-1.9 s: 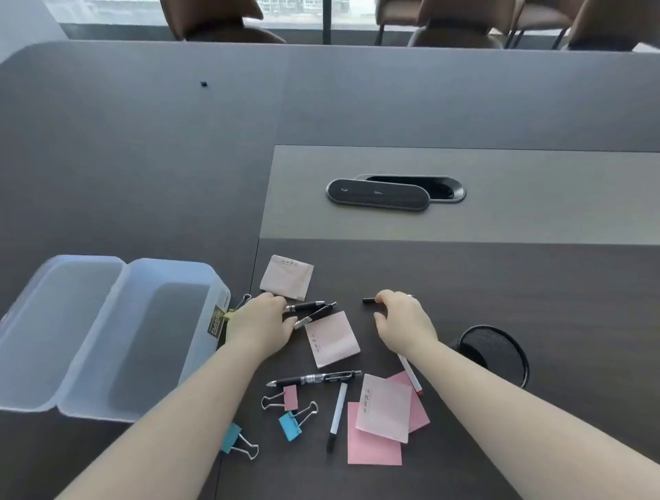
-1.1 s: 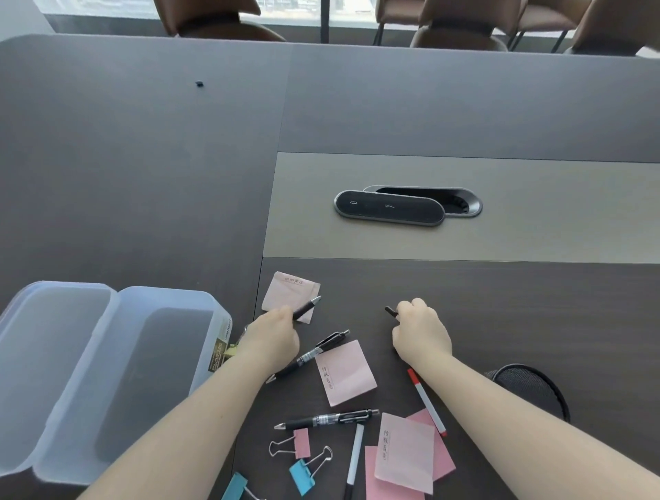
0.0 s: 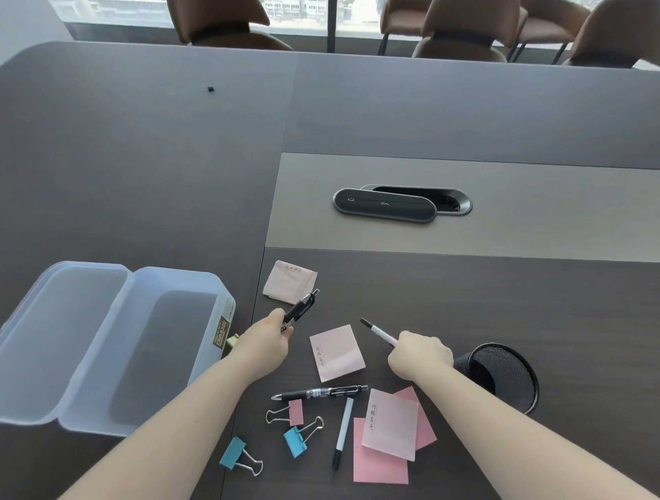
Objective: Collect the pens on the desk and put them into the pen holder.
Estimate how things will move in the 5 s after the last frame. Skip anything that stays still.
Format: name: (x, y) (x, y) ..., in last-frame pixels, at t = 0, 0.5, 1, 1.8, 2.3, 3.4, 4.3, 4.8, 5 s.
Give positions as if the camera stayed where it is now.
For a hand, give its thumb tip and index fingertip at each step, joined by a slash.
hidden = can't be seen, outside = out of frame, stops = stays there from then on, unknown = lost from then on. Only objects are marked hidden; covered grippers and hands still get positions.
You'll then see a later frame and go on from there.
black click pen: (299, 308) (302, 334) (316, 366) (323, 350) hidden hidden hidden hidden hidden
black click pen: (296, 316) (297, 345) (315, 373) hidden hidden hidden hidden hidden hidden
black click pen: (320, 393) (320, 393) (323, 392) (331, 360) (349, 394) hidden hidden hidden hidden
white marker with black cap: (386, 336) (379, 347) (373, 340) (398, 354) (395, 353) (573, 352) hidden hidden hidden
white marker with red cap: (400, 361) (389, 341) (374, 330) (396, 341) (393, 342) (567, 345) (525, 370) (505, 382) (505, 382)
white marker with black cap: (342, 432) (342, 432) (342, 432) (342, 432) (342, 405) hidden hidden hidden hidden
left hand: (288, 324)/(279, 330) (296, 350)/(290, 353) (310, 397)/(302, 385) (334, 380)/(320, 384) (339, 421)/(331, 416) (518, 303)/(501, 334) (532, 337)/(514, 330) (459, 285)/(458, 296) (340, 291)/(344, 297)
right hand: (406, 352)/(404, 347) (395, 364)/(399, 349) (385, 346)/(386, 339) (394, 353)/(405, 352) (386, 352)/(398, 361) (544, 322)/(561, 363) (524, 340)/(535, 330) (558, 313)/(549, 303) (515, 277)/(504, 269)

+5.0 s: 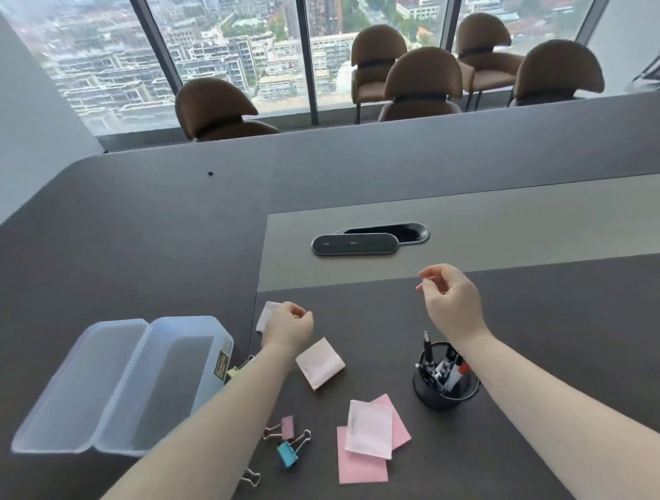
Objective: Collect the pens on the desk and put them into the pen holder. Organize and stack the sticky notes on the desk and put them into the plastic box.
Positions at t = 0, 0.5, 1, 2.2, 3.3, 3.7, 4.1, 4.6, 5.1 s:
pale pink sticky note: (266, 314) (266, 314) (287, 321) (284, 325) (257, 376) (270, 410) hidden hidden hidden
pale pink sticky note: (320, 363) (320, 363) (315, 364) (321, 350) (268, 348) (280, 379) (288, 372) (265, 403) (281, 416)
pale pink sticky note: (369, 429) (369, 429) (369, 429) (369, 429) (369, 429) (369, 429) (369, 429) (365, 443) (325, 417)
dark pink sticky note: (398, 426) (398, 426) (398, 426) (398, 426) (398, 426) (398, 426) (398, 426) (398, 426) (355, 433)
left hand: (305, 314)/(310, 319) (267, 315)/(265, 323) (284, 319)/(265, 308) (280, 319)/(282, 304) (248, 315)/(265, 331) (282, 357)/(274, 353) (278, 359)/(281, 355) (255, 386)/(260, 378) (274, 397)/(280, 395)
right hand: (427, 282)/(418, 277) (330, 337)/(342, 335) (316, 360)/(336, 344) (333, 340)/(335, 337) (283, 351)/(288, 347) (293, 377)/(288, 366) (338, 395)/(349, 370) (371, 431)/(372, 412) (326, 401)/(328, 395)

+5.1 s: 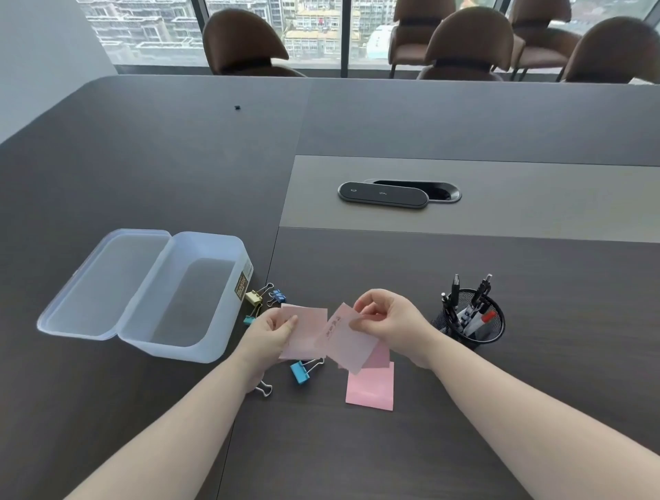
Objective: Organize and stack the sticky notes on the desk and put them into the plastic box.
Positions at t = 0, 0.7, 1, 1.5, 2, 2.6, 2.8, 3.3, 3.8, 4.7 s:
pale pink sticky note: (348, 338) (302, 305) (296, 306) hidden hidden hidden hidden hidden hidden hidden
dark pink sticky note: (376, 356) (347, 306) (328, 296) (318, 304) (305, 289) (287, 311) (281, 302) hidden hidden hidden
dark pink sticky note: (370, 386) (370, 386) (370, 386) (370, 386) (368, 382) (343, 308) (317, 294) (294, 285) (332, 284) (343, 284)
left hand: (297, 315)/(304, 314) (292, 290)/(303, 289) (300, 288)/(311, 288) (305, 291)/(318, 291) (292, 277)/(303, 277) (274, 301)/(290, 295) (281, 291)/(295, 286) (284, 274)/(297, 264) (322, 283)/(329, 278) (333, 268)/(334, 270)
right hand: (351, 323)/(356, 316) (350, 291)/(352, 277) (329, 281)/(336, 266) (315, 286)/(336, 274) (363, 390)/(369, 349) (342, 308)/(343, 292) (321, 288)/(323, 274) (311, 279)/(311, 266) (351, 289)/(345, 278) (352, 290)/(344, 287)

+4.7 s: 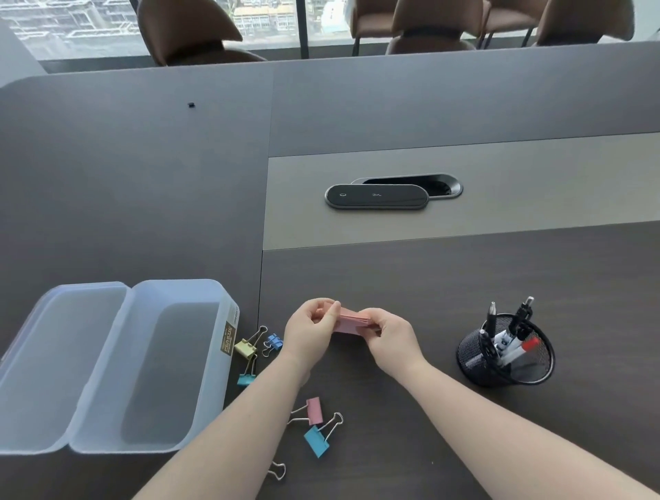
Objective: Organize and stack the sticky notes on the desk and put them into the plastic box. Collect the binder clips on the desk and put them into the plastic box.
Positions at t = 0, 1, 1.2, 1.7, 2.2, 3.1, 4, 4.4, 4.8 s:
dark pink sticky note: (352, 322) (151, 329) (158, 323) (171, 325) (178, 327) stops
pink binder clip: (315, 410) (315, 410) (315, 410) (315, 410) (315, 410) (315, 410) (315, 410) (310, 413) (318, 371)
left hand: (338, 304)/(340, 307) (77, 307)/(81, 323) (74, 311)/(80, 325) (107, 302)/(114, 314) (117, 299)/(119, 313) (252, 344)/(264, 325) (261, 343)/(261, 337) (250, 371)/(249, 373) (248, 390)/(246, 373)
right hand: (363, 326)/(353, 322) (181, 325)/(169, 321) (181, 322)/(174, 314) (198, 314)/(195, 310) (189, 310)/(185, 301) (347, 352)/(346, 346) (330, 371)/(330, 360) (310, 406)/(288, 401) (329, 380)/(323, 368)

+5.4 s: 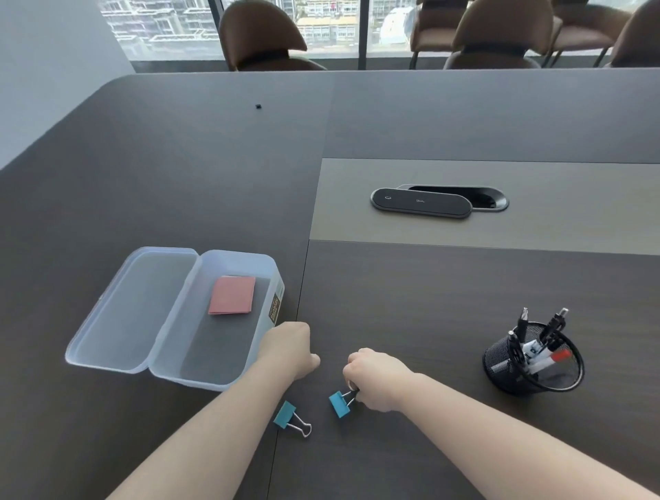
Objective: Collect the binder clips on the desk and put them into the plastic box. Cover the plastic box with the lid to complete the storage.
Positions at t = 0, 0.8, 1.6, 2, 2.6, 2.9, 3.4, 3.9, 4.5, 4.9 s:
bright blue binder clip: (339, 404) (367, 375) (365, 361) (287, 297) (234, 305) (238, 310) (244, 319) stops
large teal binder clip: (285, 414) (297, 426) (307, 394) (208, 303) (219, 323) (219, 321) hidden hidden hidden hidden
translucent plastic box lid: (134, 308) (134, 308) (134, 308) (134, 308) (134, 308) (134, 308) (134, 308) (148, 313) (101, 283) (200, 305)
left hand: (310, 350)/(301, 342) (300, 393)/(297, 390) (307, 393)/(293, 391) (227, 316)/(227, 314) (217, 328)/(215, 330) (207, 337)/(212, 324) (146, 273)/(146, 275) (119, 285)/(105, 296) (106, 231)/(77, 249) (245, 267)/(221, 276)
right hand: (363, 387)/(356, 383) (383, 385)/(358, 375) (360, 373)/(353, 365) (288, 306)/(274, 299) (236, 310)/(230, 308) (236, 318)/(234, 312) (251, 278)/(248, 283) (273, 260)/(279, 269) (279, 267)/(278, 276) (304, 275)/(302, 282)

